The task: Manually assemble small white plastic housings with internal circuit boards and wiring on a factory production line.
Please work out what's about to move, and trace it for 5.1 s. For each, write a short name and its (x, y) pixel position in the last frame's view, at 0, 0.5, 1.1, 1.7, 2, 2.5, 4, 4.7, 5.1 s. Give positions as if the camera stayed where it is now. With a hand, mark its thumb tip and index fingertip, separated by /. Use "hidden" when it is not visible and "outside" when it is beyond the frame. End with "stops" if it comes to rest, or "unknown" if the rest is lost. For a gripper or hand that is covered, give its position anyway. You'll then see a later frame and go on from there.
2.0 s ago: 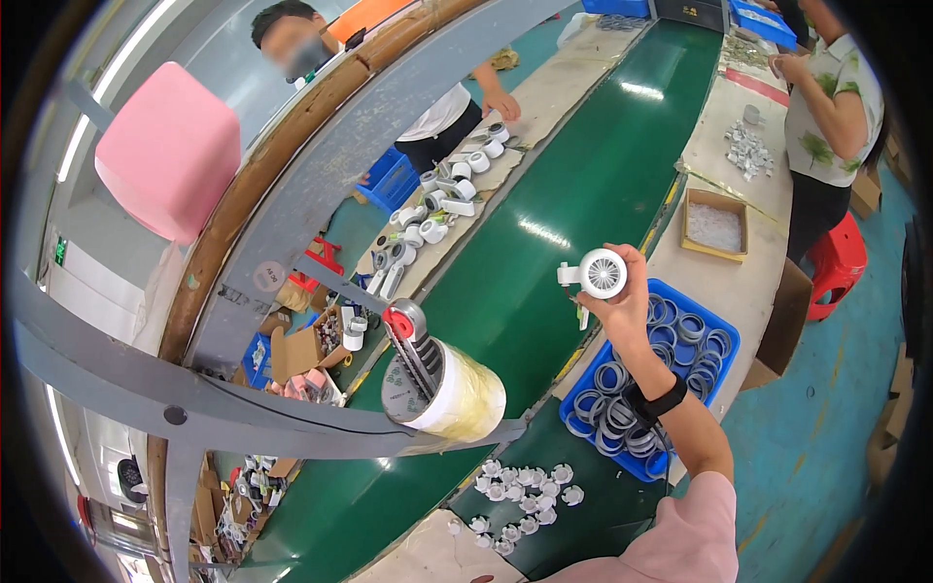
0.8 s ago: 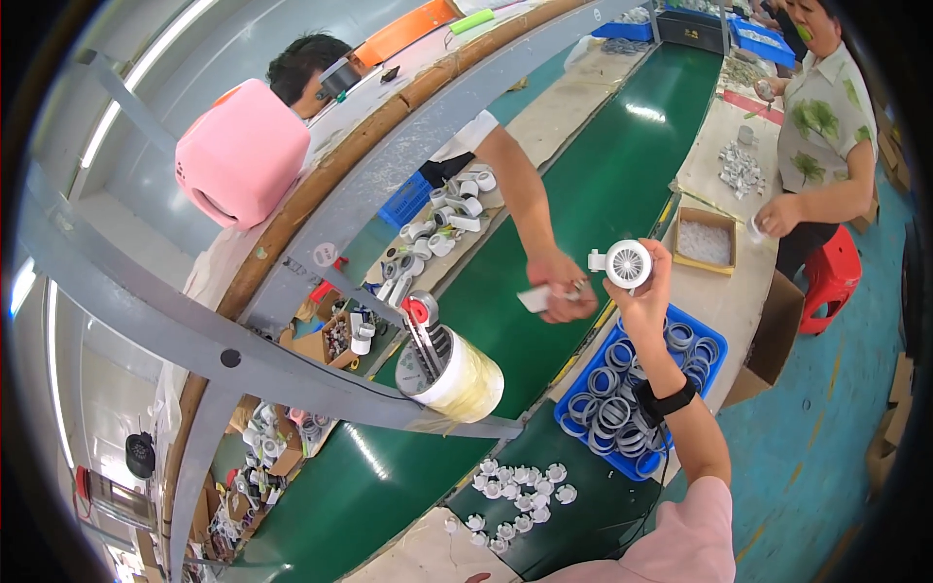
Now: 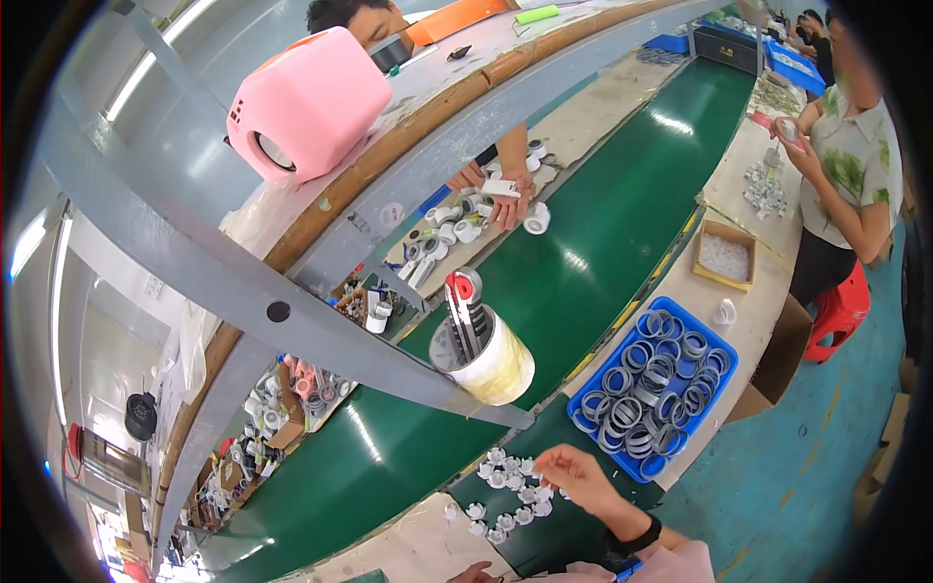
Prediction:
left hand: (477, 567)/(489, 565) (484, 575)/(492, 566) (483, 572)/(492, 565) (473, 567)/(487, 565) (476, 574)/(486, 564) outside/(499, 577) outside outside outside
right hand: (544, 471)/(538, 463) (516, 495)/(510, 492) (554, 445)/(551, 439) (507, 239)/(514, 204) (539, 263)/(536, 248) (644, 468)/(639, 465) (508, 582)/(498, 581) outside outside

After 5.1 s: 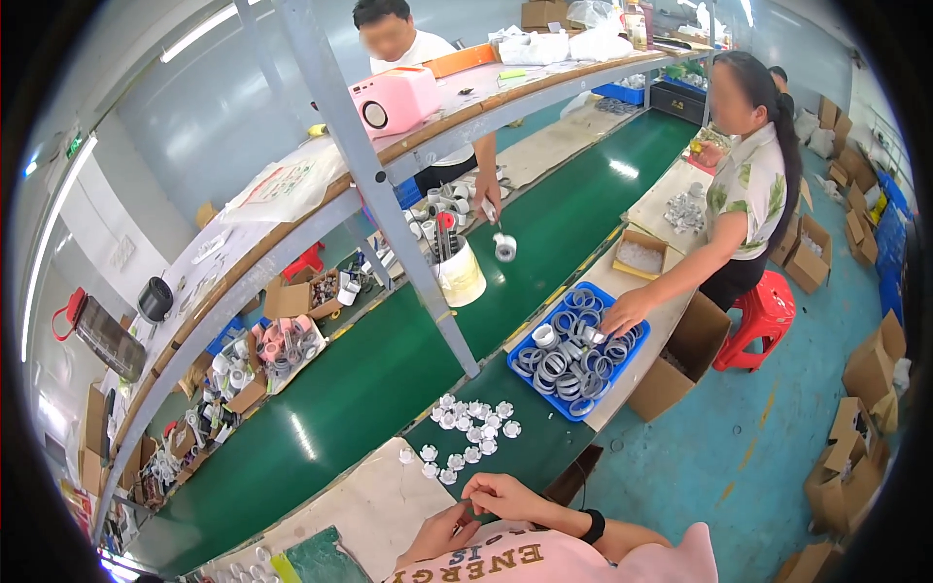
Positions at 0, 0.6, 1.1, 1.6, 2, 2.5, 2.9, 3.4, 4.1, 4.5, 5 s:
white round housing with wired circuit board: (504, 249) (504, 249) (504, 249) (522, 358) (562, 433) (562, 433) (561, 432) (590, 368) (417, 474) (340, 517) (295, 560)
left hand: (477, 526)/(474, 508) (447, 519)/(442, 497) (445, 494)/(444, 475) (451, 505)/(451, 492) (437, 505)/(434, 497) outside outside outside unknown
right hand: (473, 496)/(466, 497) (498, 345)/(496, 344) (504, 302)/(508, 289) (515, 358)/(510, 354) (504, 464)/(497, 463) (569, 451)/(581, 443) (555, 429)/(581, 430) (602, 353)/(596, 360) (442, 449)/(428, 460) (358, 493)/(352, 511) (335, 563)/(319, 538)

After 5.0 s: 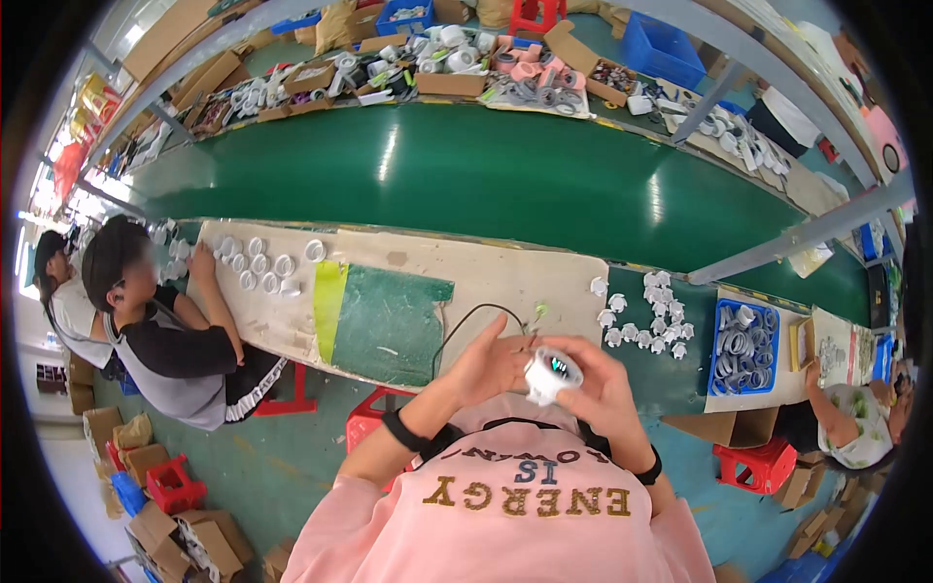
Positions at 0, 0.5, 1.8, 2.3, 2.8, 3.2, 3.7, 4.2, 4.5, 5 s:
white round housing with wired circuit board: (553, 373) (557, 381) (549, 364) (537, 354) (535, 362) (555, 359) (571, 352) (597, 334) (614, 319) (606, 323)
left hand: (505, 317)/(542, 339) (475, 290)/(510, 290) (544, 381)/(548, 347) (529, 373)/(527, 336) (549, 385)/(530, 335) (534, 380)/(533, 339) (522, 379)/(540, 345) (540, 366)/(552, 322) (561, 380)/(575, 359) (544, 378)/(565, 378)
right hand: (559, 390)/(556, 339) (555, 406)/(568, 357) (542, 391)/(565, 337) (547, 384)/(556, 344) (564, 368)/(549, 340) (583, 351)/(559, 340) (601, 343)/(575, 347) (629, 325)/(599, 328) (642, 316)/(617, 326) (637, 320)/(612, 326)

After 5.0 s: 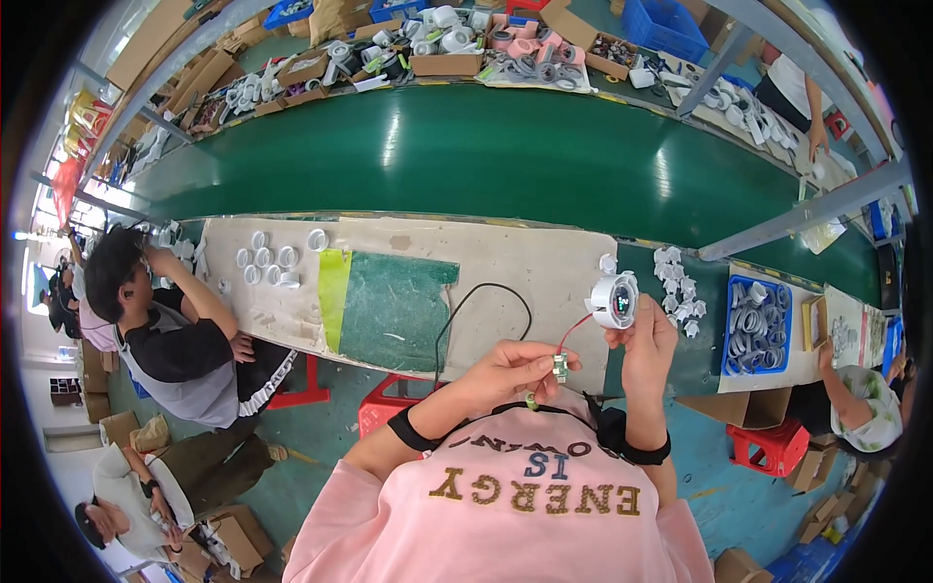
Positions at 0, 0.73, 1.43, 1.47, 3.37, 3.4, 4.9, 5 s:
white round housing with wired circuit board: (614, 302) (602, 318) (587, 328) stops
left hand: (551, 361)/(573, 359) (531, 369)/(529, 373) (523, 380)/(524, 382) stops
right hand: (646, 298)/(620, 304) (636, 311)/(616, 300) (621, 319)/(613, 303) stops

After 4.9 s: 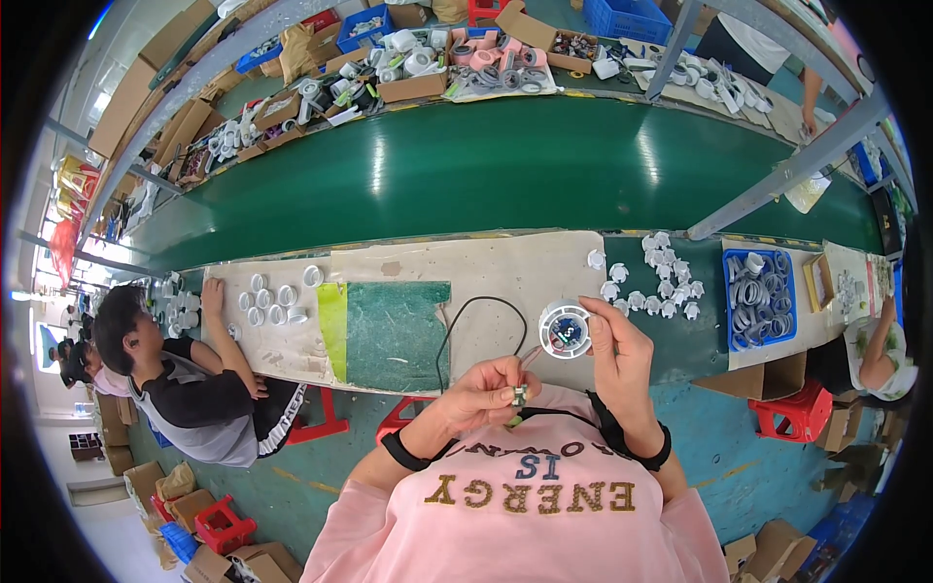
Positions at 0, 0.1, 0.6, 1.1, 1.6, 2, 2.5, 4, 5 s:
white round housing with wired circuit board: (566, 331) (564, 331) (561, 329) (534, 356) (528, 360) (528, 385) (490, 427) (615, 356) (654, 375)
broken white fan impeller: hidden hidden hidden (547, 348) (549, 358) (551, 386) (646, 408) (719, 413) hidden
left hand: (513, 390)/(511, 390) (512, 390)/(510, 391) (513, 369)/(543, 365) (504, 335)/(550, 342) (512, 355)/(540, 338) (533, 385)/(543, 363) (503, 419)/(504, 399) (612, 318)/(624, 352) (646, 340)/(661, 371)
right hand: (597, 317)/(587, 303) (596, 318)/(587, 304) (587, 328)/(589, 305) (573, 375)/(567, 359) (598, 349)/(599, 335) (547, 405)/(550, 369) (627, 416)/(640, 399) (719, 414)/(719, 408) (689, 323)/(701, 312)

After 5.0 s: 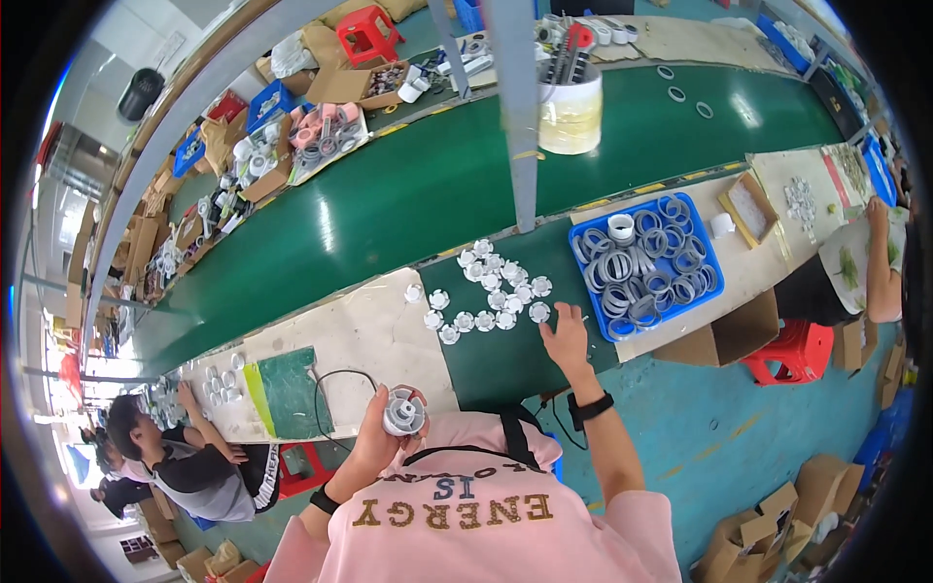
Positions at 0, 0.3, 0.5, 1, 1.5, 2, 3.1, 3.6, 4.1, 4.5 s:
white round housing with wired circuit board: (404, 414) (375, 422) (366, 410) (322, 416) (320, 423) (321, 443) (320, 386) (305, 375) (307, 377) (292, 385)
white fan impeller: (539, 312) (530, 313) (493, 336) (345, 420) (325, 431) (317, 450) hidden hidden hidden (287, 376)
left hand: (378, 384)/(421, 407) (352, 394)/(392, 414) (340, 381)/(380, 402) (308, 401)/(336, 398) (309, 420)/(318, 408) (310, 437)/(315, 424) (303, 392)/(324, 386) (295, 381)/(313, 372) (293, 387)/(312, 370) (286, 396)/(303, 376)
right hand: (547, 324)/(558, 308) (536, 320)/(543, 306) (545, 318)/(553, 305) (362, 396)/(360, 425) (338, 408)/(341, 438) (328, 427)/(342, 454) (325, 389)/(337, 377) (330, 412)/(333, 399) (321, 413)/(313, 401) (316, 417)/(305, 408)

